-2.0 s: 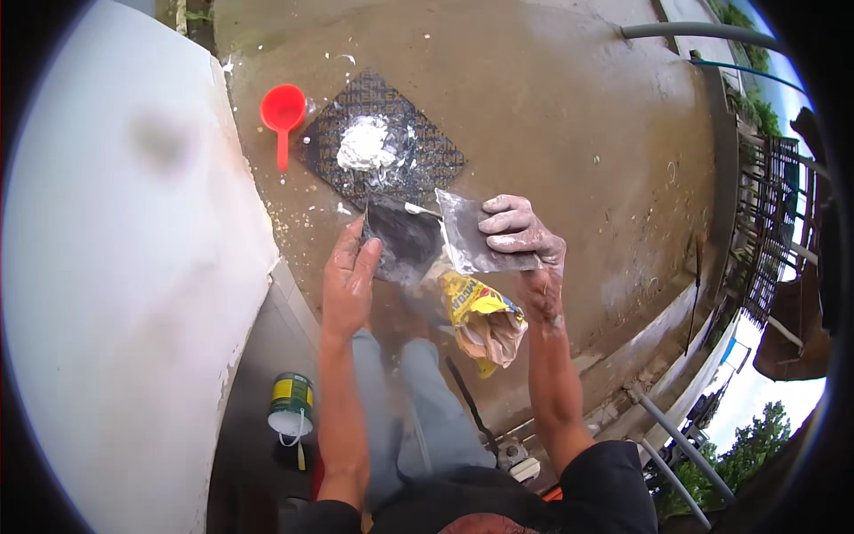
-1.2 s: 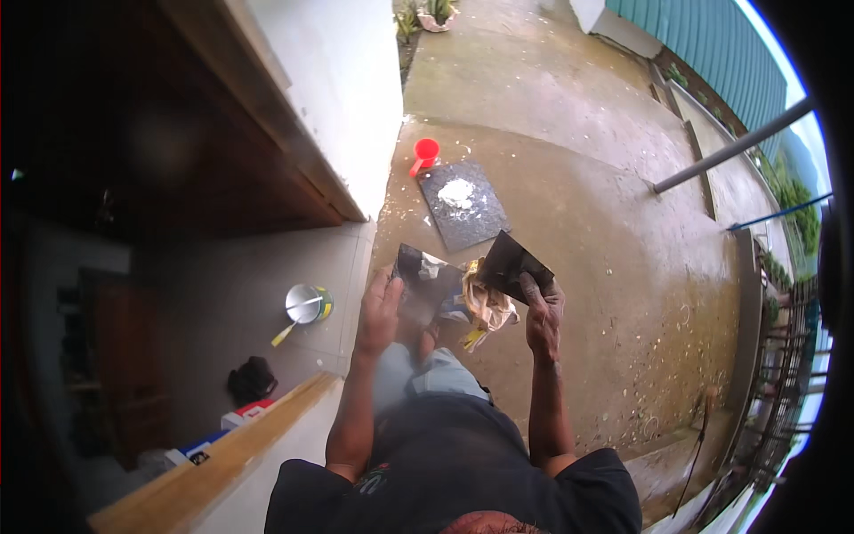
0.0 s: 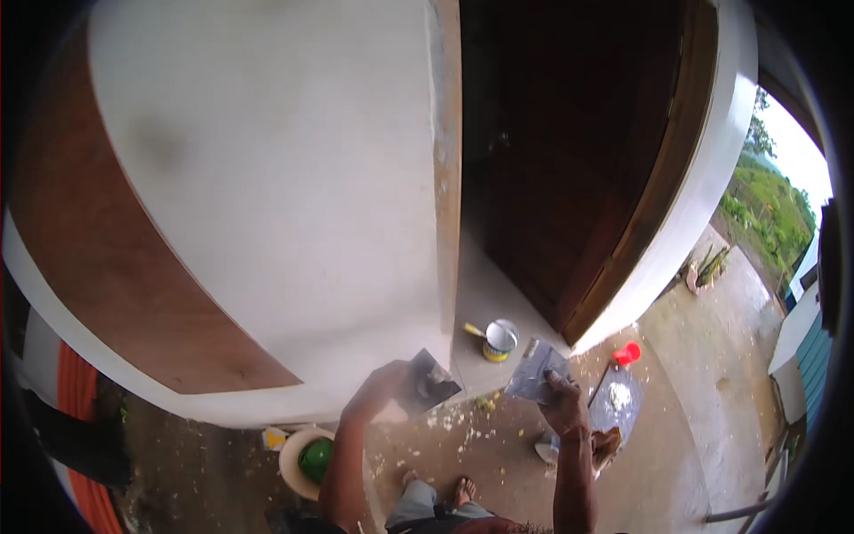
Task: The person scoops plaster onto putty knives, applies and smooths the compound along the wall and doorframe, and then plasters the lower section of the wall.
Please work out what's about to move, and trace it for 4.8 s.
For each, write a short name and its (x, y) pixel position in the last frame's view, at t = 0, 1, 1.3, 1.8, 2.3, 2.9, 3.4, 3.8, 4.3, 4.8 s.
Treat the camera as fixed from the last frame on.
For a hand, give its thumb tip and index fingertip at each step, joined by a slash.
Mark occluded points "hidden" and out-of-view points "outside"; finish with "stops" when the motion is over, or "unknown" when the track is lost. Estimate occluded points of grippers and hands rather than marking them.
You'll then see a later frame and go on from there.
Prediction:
square metal putty knife: (430, 382) (321, 318) (324, 317) (327, 319) (324, 320) (314, 304) (312, 311) stops
square metal putty knife: (539, 372) (292, 2) outside outside (399, 20) outside outside outside outside outside
left hand: (405, 369)/(412, 368) (312, 293)/(326, 292) (314, 294)/(332, 293) (313, 296)/(330, 297) (315, 297)/(329, 293) (305, 278)/(317, 275) (303, 283)/(316, 283) (304, 283)/(317, 288) stops
right hand: (551, 374)/(544, 355) (333, 5)/outside outside outside (458, 53)/(395, 17) outside outside outside outside outside

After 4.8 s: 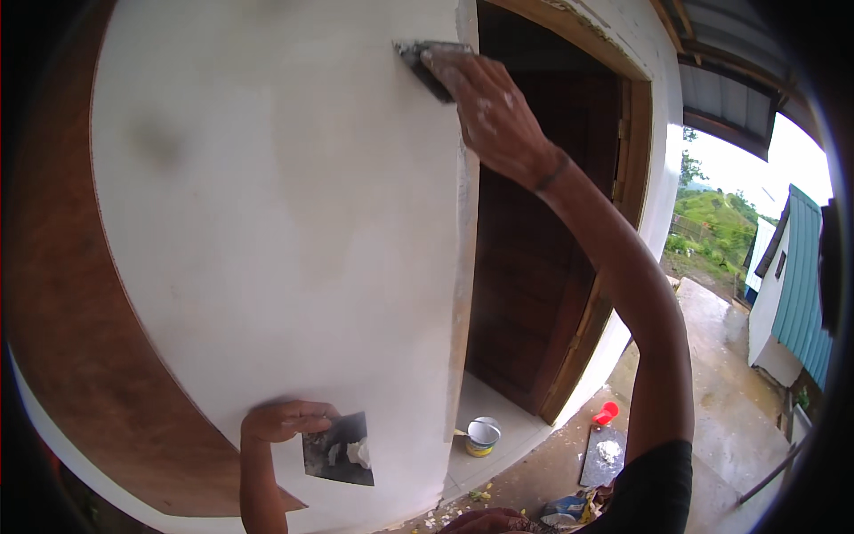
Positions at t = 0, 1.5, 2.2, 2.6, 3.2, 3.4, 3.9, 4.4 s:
square metal putty knife: (338, 450) (337, 452) (337, 443) (402, 480) (466, 465) (471, 458) (429, 474) (403, 459)
square metal putty knife: (431, 67) hidden (438, 126) (519, 416) (501, 436) (494, 429) (444, 459) (472, 449)
left hand: (329, 423)/(341, 426) (327, 424)/(337, 426) (324, 416)/(335, 417) (374, 469)/(384, 464) (442, 453)/(445, 440) (439, 454)/(442, 444) (412, 468)/(408, 462) (380, 451)/(386, 450)
right hand: (461, 90)/(436, 62) (463, 22)/outside (467, 141)/(443, 118) (526, 425)/(515, 410) (519, 448)/(504, 443) (509, 438)/(499, 431) (477, 475)/(461, 462) (482, 452)/(470, 446)

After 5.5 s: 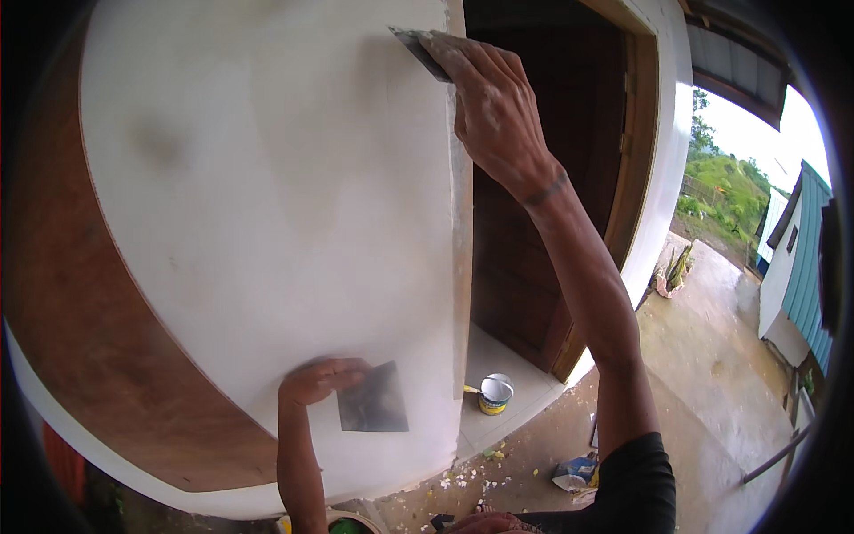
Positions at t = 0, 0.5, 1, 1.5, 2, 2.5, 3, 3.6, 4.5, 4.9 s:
square metal putty knife: (372, 400) (374, 400) (371, 401) (367, 402) (370, 401) (371, 400) (368, 403) (434, 433) (398, 464) (394, 465)
square metal putty knife: (427, 51) (431, 56) (436, 43) (435, 114) (438, 158) (438, 205) (413, 85) (500, 400) (493, 447) (475, 423)
left hand: (360, 378)/(371, 373) (363, 377)/(374, 375) (361, 379)/(371, 379) (360, 379)/(369, 377) (359, 376)/(369, 376) (361, 378)/(372, 377) (359, 379)/(370, 379) (406, 422)/(417, 417) (378, 465)/(384, 460) (371, 469)/(375, 464)
right hand: (458, 92)/(432, 63) (466, 87)/(432, 61) (462, 80)/(433, 52) (466, 149)/(437, 114) (462, 178)/(435, 148) (462, 209)/(438, 183) (445, 107)/(416, 78) (514, 412)/(502, 394) (502, 442)/(493, 439) (491, 424)/(484, 417)

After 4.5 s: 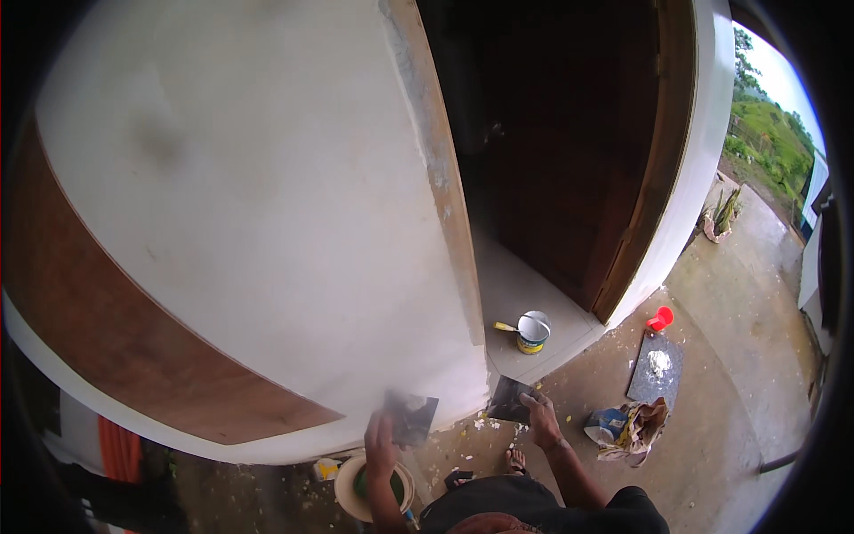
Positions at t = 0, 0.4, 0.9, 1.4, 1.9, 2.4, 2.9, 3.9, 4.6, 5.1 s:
square metal putty knife: (410, 418) (407, 417) (387, 428) (359, 446) (368, 421) (380, 428) (332, 402) (320, 364) (316, 370) (314, 371)
square metal putty knife: (514, 400) (493, 377) (465, 396) (452, 428) (399, 431) (398, 438) (273, 325) (182, 242) (143, 182) (131, 168)
left hand: (388, 418)/(396, 412) (383, 421)/(389, 415) (365, 437)/(368, 429) (343, 452)/(342, 445) (346, 427)/(355, 418) (368, 432)/(373, 425) (306, 392)/(322, 382) (299, 344)/(313, 334) (300, 350)/(313, 340) (297, 350)/(315, 345)
right hand: (524, 397)/(515, 392) (509, 379)/(503, 370) (480, 394)/(474, 382) (462, 425)/(453, 415) (410, 437)/(393, 423) (410, 447)/(393, 432) (288, 340)/(278, 313) (199, 240)/(169, 238) (165, 189)/(136, 180) (160, 175)/(122, 170)

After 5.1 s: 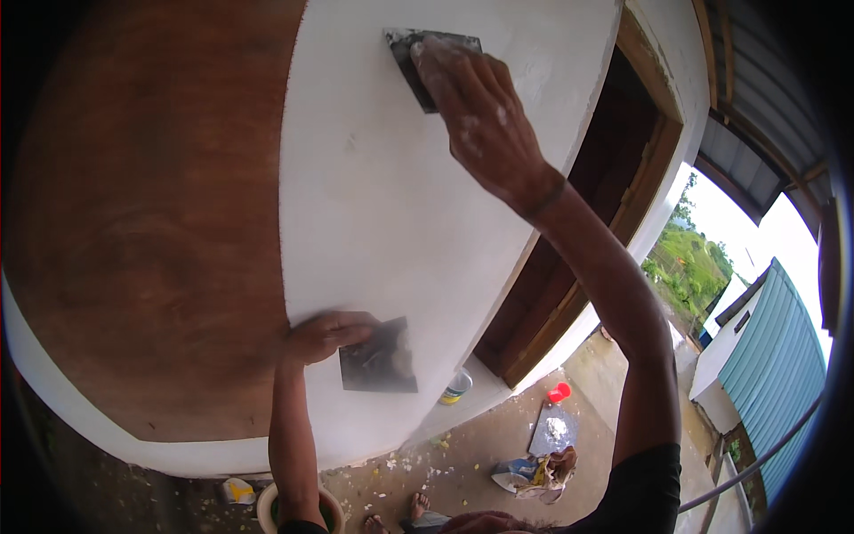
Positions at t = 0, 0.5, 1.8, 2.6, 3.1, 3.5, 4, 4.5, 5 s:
square metal putty knife: (378, 358) (376, 357) (375, 358) (373, 450) (444, 456) (492, 467) (477, 476) (463, 495) (473, 506)
square metal putty knife: (430, 65) (401, 148) (405, 225) (464, 334) (488, 447) (512, 447) (522, 472) (494, 493) (484, 474)
left hand: (369, 332)/(380, 332) (370, 335)/(379, 332) (368, 336)/(377, 328) (349, 448)/(360, 441) (430, 452)/(431, 441) (481, 467)/(476, 458) (464, 486)/(454, 479) (457, 509)/(443, 504) (473, 522)/(461, 514)
right hand: (449, 103)/(429, 58) (421, 187)/(392, 147) (420, 245)/(395, 214) (475, 350)/(468, 329) (511, 454)/(500, 448) (520, 455)/(510, 450) (541, 466)/(527, 466) (509, 492)/(499, 487) (498, 467)/(485, 471)

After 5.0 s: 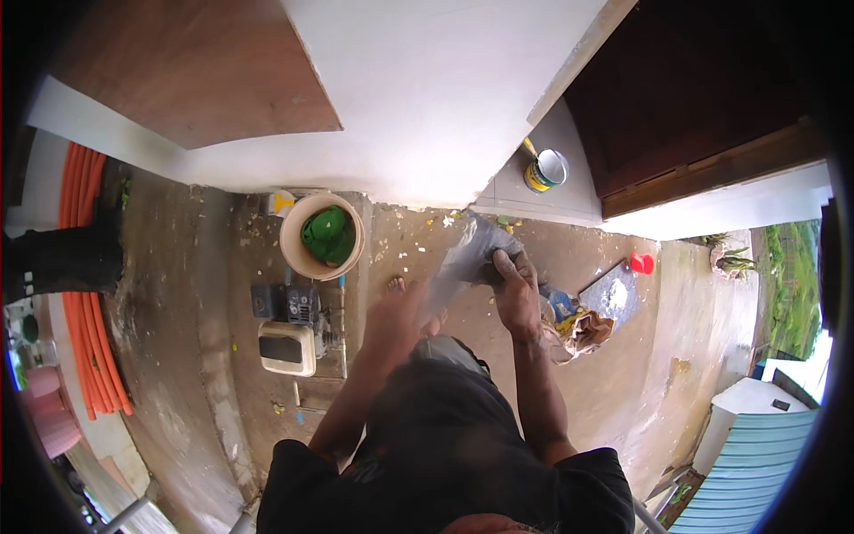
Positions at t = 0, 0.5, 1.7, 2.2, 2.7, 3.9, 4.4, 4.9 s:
square metal putty knife: (442, 283) (443, 277) (455, 280) (465, 267) (440, 234) (432, 238) (425, 212) (436, 208)
square metal putty knife: (482, 251) (488, 268) (523, 319) (518, 331) (476, 261) (447, 227) stops
left hand: (426, 302)/(424, 284) (416, 268)/(421, 254) (440, 274)/(438, 267) (457, 258)/(455, 259) (433, 228)/(433, 229) (430, 237)/(431, 229) (419, 208)/(416, 203) (435, 200)/(430, 198)
right hand: (501, 254)/(486, 248) (503, 294)/(492, 285) (539, 331)/(532, 317) (530, 341)/(526, 333) (484, 268)/(483, 263) (455, 230)/(453, 228) (460, 227)/(458, 222) (457, 227)/(459, 224)

